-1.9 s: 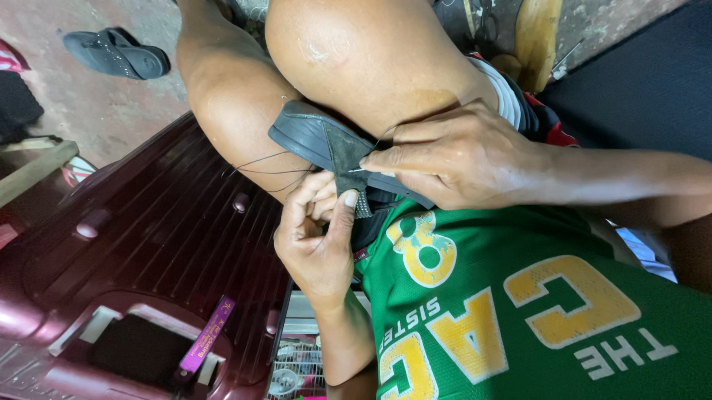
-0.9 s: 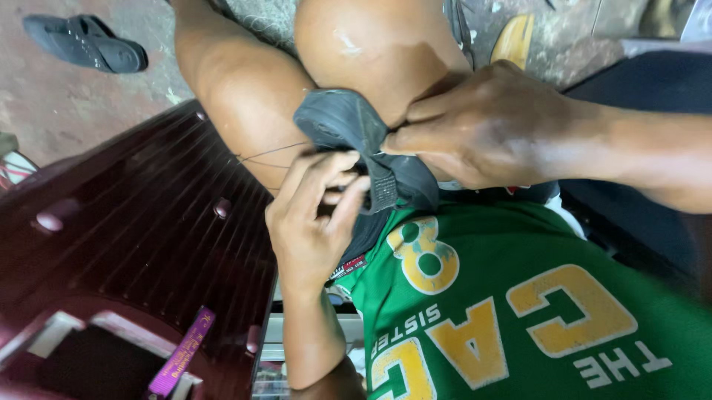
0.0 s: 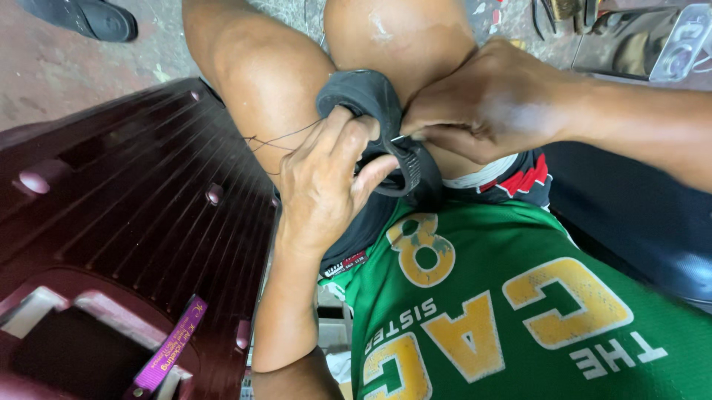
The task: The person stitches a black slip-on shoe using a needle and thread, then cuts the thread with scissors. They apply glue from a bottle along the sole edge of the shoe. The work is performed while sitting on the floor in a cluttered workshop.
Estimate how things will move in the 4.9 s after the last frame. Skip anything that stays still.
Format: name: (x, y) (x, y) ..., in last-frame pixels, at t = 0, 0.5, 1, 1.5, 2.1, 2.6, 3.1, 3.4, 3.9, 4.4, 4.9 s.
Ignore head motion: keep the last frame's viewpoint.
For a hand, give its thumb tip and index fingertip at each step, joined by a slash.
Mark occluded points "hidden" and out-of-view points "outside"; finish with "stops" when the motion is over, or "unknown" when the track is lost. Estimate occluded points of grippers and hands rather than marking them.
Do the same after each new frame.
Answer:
black sandal with studded strap: (384, 131) (384, 135) (375, 136) (380, 136) (380, 129) (379, 134) (392, 127) (408, 129) (398, 128) (396, 120) (400, 129)
stitching awl with yellowish handle: (407, 137) (429, 126) (433, 120) (425, 126) (395, 137) (427, 117) (469, 120) (479, 128) (495, 139) (418, 166) (434, 159)
black sewing thread: (278, 140) (276, 139) (339, 181) (296, 169) (300, 164) (288, 176) (438, 117) (437, 113) (436, 149) (398, 167) (435, 76)
left hand: (398, 160)/(371, 129) (400, 167)/(361, 129) (296, 203)/(309, 203) (356, 153)/(362, 136) (366, 153)/(364, 145) (367, 153)/(366, 148) (438, 168)/(411, 146) (404, 130)/(400, 124) (381, 165)/(373, 119) (435, 175)/(397, 98) (454, 175)/(366, 83)
right hand: (427, 142)/(413, 133) (409, 145)/(409, 125) (422, 138)/(424, 126) (411, 145)/(418, 130) (447, 149)/(435, 136) (420, 146)/(468, 109) (462, 131)/(505, 105) (446, 163)/(444, 125) (468, 161)/(466, 149) (421, 177)/(420, 158) (554, 17)/(546, 17)

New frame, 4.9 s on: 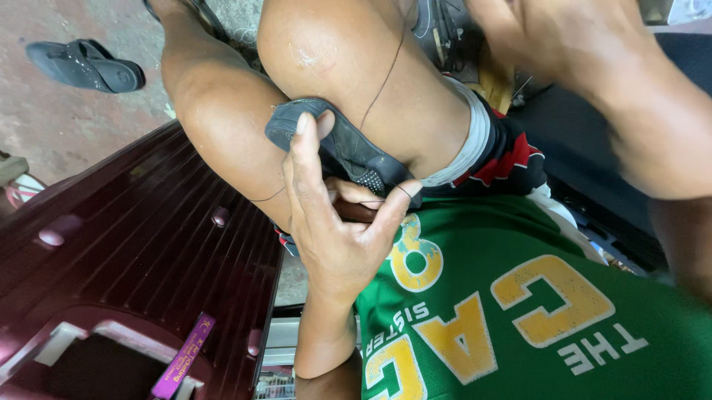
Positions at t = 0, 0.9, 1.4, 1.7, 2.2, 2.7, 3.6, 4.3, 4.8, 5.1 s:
black sandal with studded strap: (345, 150) (335, 153) (331, 152) (332, 145) (354, 151) (324, 146) (339, 158) stops
stitching awl with yellowish handle: (388, 171) (416, 155) (395, 148) (396, 151) (388, 137) (401, 127) (436, 102) (379, 166) (365, 164) (363, 161)
black sewing thread: (380, 89) (388, 81) (276, 189) (234, 159) (261, 147) (259, 145) (266, 182) (268, 162) (266, 165) (265, 172)
left hand: (411, 183)/(299, 115) (338, 177)/(322, 193) (154, 216)/(180, 225) (342, 178)/(313, 165) (308, 185)/(308, 190) (345, 176)/(317, 182) (267, 210)/(235, 203) (350, 187)/(321, 170) (351, 186)/(322, 167) (353, 185)/(327, 166)
right hand: (502, 3)/(493, 6) (387, 217)/(360, 137) (354, 187)/(343, 124) (379, 209)/(349, 96) (393, 156)/(395, 129) (345, 187)/(355, 185) (433, 80)/(414, 97) (395, 171)/(365, 153) (391, 178)/(360, 155) (401, 181)/(366, 152)

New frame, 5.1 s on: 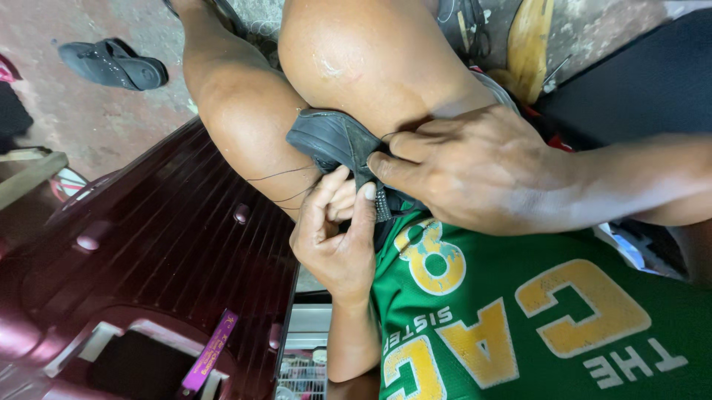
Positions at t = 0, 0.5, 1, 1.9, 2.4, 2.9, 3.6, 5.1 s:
stitching awl with yellowish handle: (377, 165) (373, 160) (369, 160) (405, 145) (369, 162) (359, 167) (412, 129) (502, 144)
black sewing thread: (280, 174) (266, 178) (262, 182) (333, 193) (278, 198) (279, 195) (262, 205) (306, 195)
left hand: (368, 187)/(342, 168) (362, 181)/(339, 160) (366, 178)/(333, 155) (339, 212)/(330, 211) (328, 180)/(337, 164) (345, 176)/(344, 168) (338, 180)/(334, 170) (403, 171)/(379, 109)
right hand: (416, 186)/(380, 157) (407, 160)/(382, 149) (409, 165)/(383, 155) (390, 167)/(391, 155) (390, 173)/(387, 155) (404, 171)/(397, 162) (413, 157)/(457, 111) (456, 179)/(447, 168)

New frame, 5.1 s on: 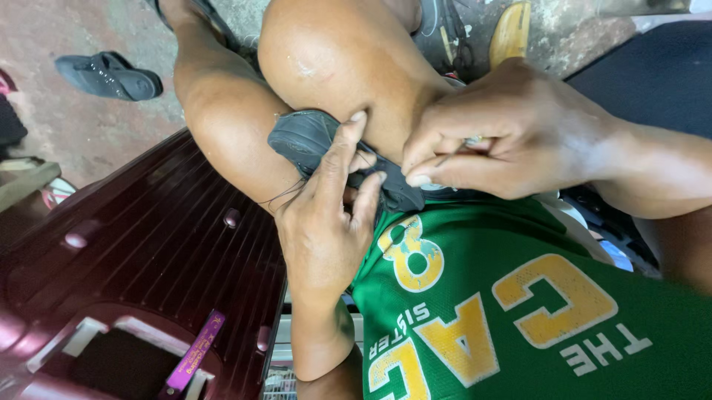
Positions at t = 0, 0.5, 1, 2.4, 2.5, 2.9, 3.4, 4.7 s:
black sandal with studded strap: (339, 158) (341, 150) (344, 159) (321, 156) (320, 157) (324, 160) (345, 159) (322, 164)
stitching awl with yellowish handle: (467, 143) (371, 183) hidden (383, 150) (383, 155) (386, 158) (429, 163) hidden
black sewing thread: (284, 196) (348, 194) (394, 108) (287, 190) (393, 84) (287, 201) (395, 93) (323, 191)
left hand: (379, 173)/(350, 113) (389, 190)/(327, 111) (401, 187)/(309, 120) (287, 199)/(267, 192) (331, 176)/(318, 178) (218, 209)/(218, 244) (342, 166)/(323, 180) (324, 187)/(310, 208)
right hand: (426, 178)/(418, 168) (370, 192)/(361, 168) (520, 4)/(528, 10) (351, 192)/(327, 132) (351, 195)/(324, 135) (355, 193)/(328, 133) (418, 198)/(371, 112) (327, 196)/(345, 184)

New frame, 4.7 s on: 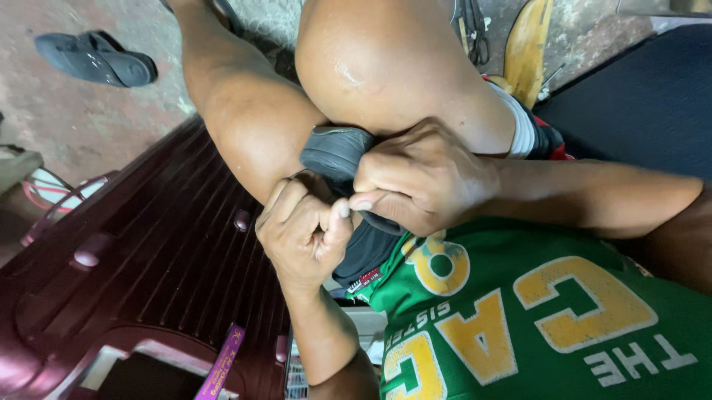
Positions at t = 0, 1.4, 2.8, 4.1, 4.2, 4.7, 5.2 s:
black sandal with studded strap: (347, 169) (368, 169) (362, 180) (371, 176) (374, 180) (365, 174) (370, 180)
stitching awl with yellowish handle: hidden (404, 185) hidden (377, 167) (383, 171) (363, 179) (398, 159)
black sewing thread: (347, 198) (426, 106) (266, 203) (271, 207) stops
left hand: (347, 192)/(331, 214) (377, 204)/(346, 182) (378, 197)/(343, 183) (333, 192)/(341, 173) (342, 188)/(350, 174) (351, 185)/(347, 179) (355, 184)/(351, 179)
right hand: (353, 204)/(373, 192) (423, 190)/(390, 173) (414, 173)/(397, 171) (401, 174)/(396, 160) (400, 178)/(396, 162) (422, 177)/(420, 172) (388, 182)/(430, 148)

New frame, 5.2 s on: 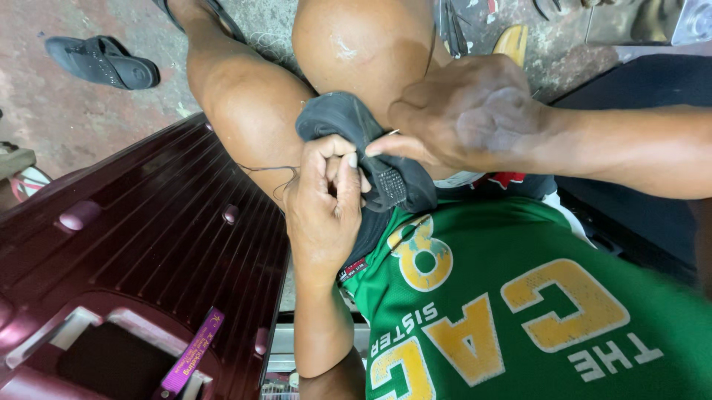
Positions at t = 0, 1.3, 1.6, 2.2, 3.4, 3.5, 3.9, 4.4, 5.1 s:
black sandal with studded strap: (365, 153) (372, 142) (373, 142) (371, 143) (355, 147) (356, 147) (352, 143) (374, 146) (346, 140)
stitching awl with yellowish handle: (392, 133) (401, 150) (454, 130) hidden (402, 144) (405, 139) (396, 146) (397, 133) hidden
black sewing thread: (273, 173) (375, 160) (292, 160) (399, 75) (309, 183) (419, 59) (414, 66) (355, 154) (347, 180)
left hand: (350, 157)/(347, 152) (335, 160)/(320, 129) (385, 156)/(368, 101) (412, 169)/(331, 89) (296, 176)/(281, 188) (336, 168)/(316, 160) (351, 154)/(339, 188) (339, 159)/(332, 191) (368, 173)/(345, 177)
right hand: (381, 155)/(421, 123) (407, 151)/(401, 131) (421, 158)/(421, 143) (508, 11)/(516, 10) (378, 187)/(358, 103) (384, 189)/(359, 90) (377, 194)/(350, 104) (405, 173)/(388, 105) (354, 179)/(372, 172)

